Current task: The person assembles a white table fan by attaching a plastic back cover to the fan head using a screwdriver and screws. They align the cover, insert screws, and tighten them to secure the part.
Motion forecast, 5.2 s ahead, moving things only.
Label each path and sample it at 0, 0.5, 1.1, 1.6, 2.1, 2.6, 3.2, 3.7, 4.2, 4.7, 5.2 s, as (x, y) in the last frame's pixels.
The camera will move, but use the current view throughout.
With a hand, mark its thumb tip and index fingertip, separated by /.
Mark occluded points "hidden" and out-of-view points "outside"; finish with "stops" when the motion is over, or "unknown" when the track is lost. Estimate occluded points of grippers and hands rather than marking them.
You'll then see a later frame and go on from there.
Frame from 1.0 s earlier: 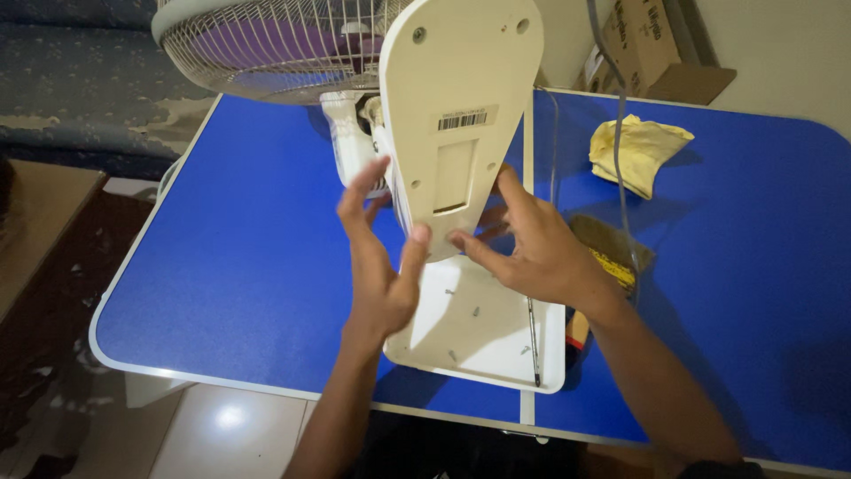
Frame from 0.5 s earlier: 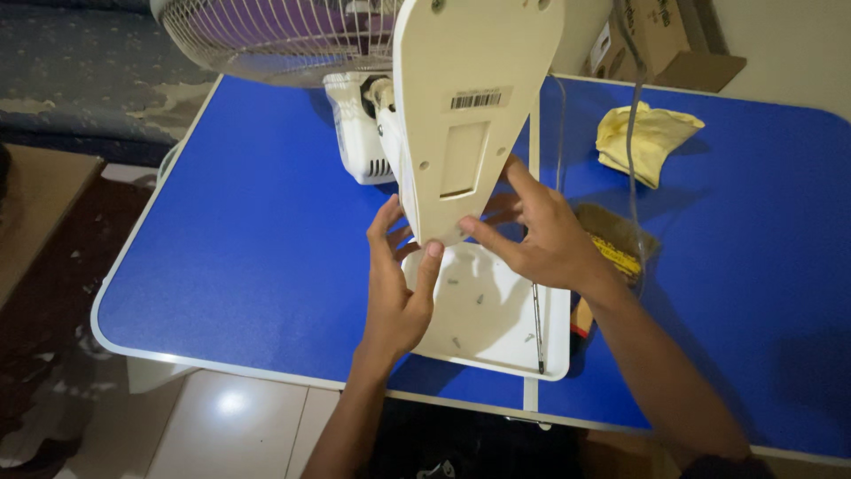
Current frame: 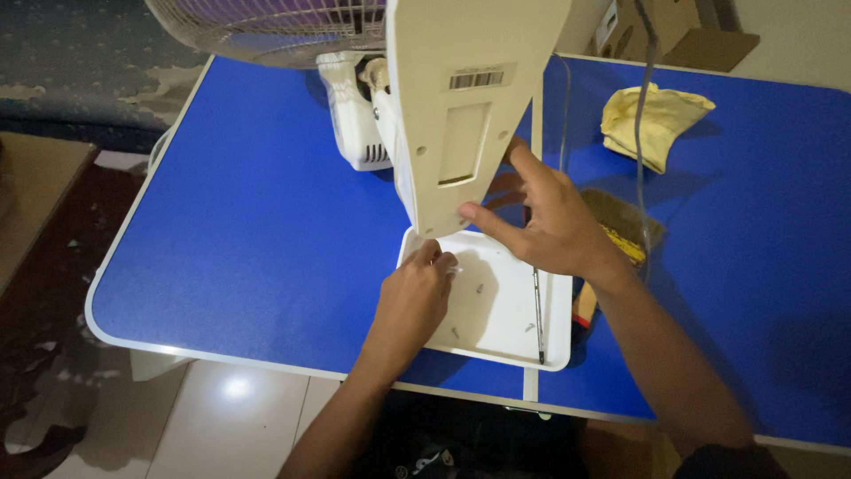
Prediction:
white table fan: (432, 64) (429, 57) (424, 12) outside outside (445, 11) (446, 23) (447, 24) stops
small silver screw: (453, 270) (470, 216) (523, 43) (532, 40) (541, 38) (548, 36) (550, 10) outside stops
left hand: (448, 272)/(447, 266) (489, 280)/(484, 268) (511, 83)/(515, 61) (525, 52)/(530, 37) (519, 51)/(524, 34) (490, 22)/outside (501, 26)/outside (508, 25)/outside (510, 27)/outside (510, 32)/outside (507, 30)/outside
right hand: (465, 212)/(472, 144) (470, 208)/(475, 141) (529, 104)/(582, 25) (544, 61)/(555, 28) (545, 62)/(553, 45) (553, 47)/(573, 22) outside stops

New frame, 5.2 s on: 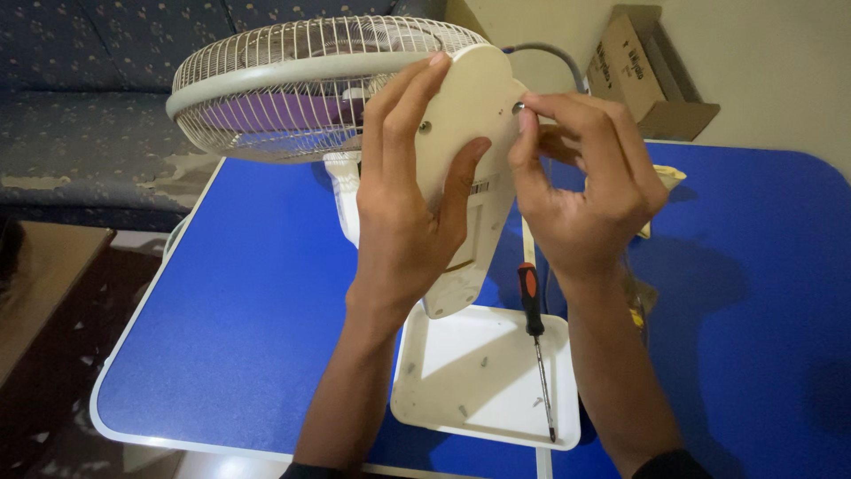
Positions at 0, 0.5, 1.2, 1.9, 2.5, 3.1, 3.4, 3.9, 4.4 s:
white table fan: (431, 145) (434, 145) (439, 145) (442, 148) (441, 147) (441, 149) (441, 150) (469, 162) (488, 185)
left hand: (483, 140)/(436, 75) (486, 141)/(439, 76) (489, 141)/(444, 75) (493, 143)/(450, 79) (492, 143)/(447, 80) (491, 145)/(448, 82) (492, 147)/(451, 81) (501, 232)/(453, 142) (509, 285)/(474, 201)
right hand: (525, 112)/(535, 99) (521, 113)/(537, 98) (533, 116)/(543, 100) (531, 115)/(543, 109) (529, 114)/(540, 109) (536, 113)/(543, 108) (572, 118)/(559, 99) (561, 172)/(590, 114) (577, 214)/(617, 165)

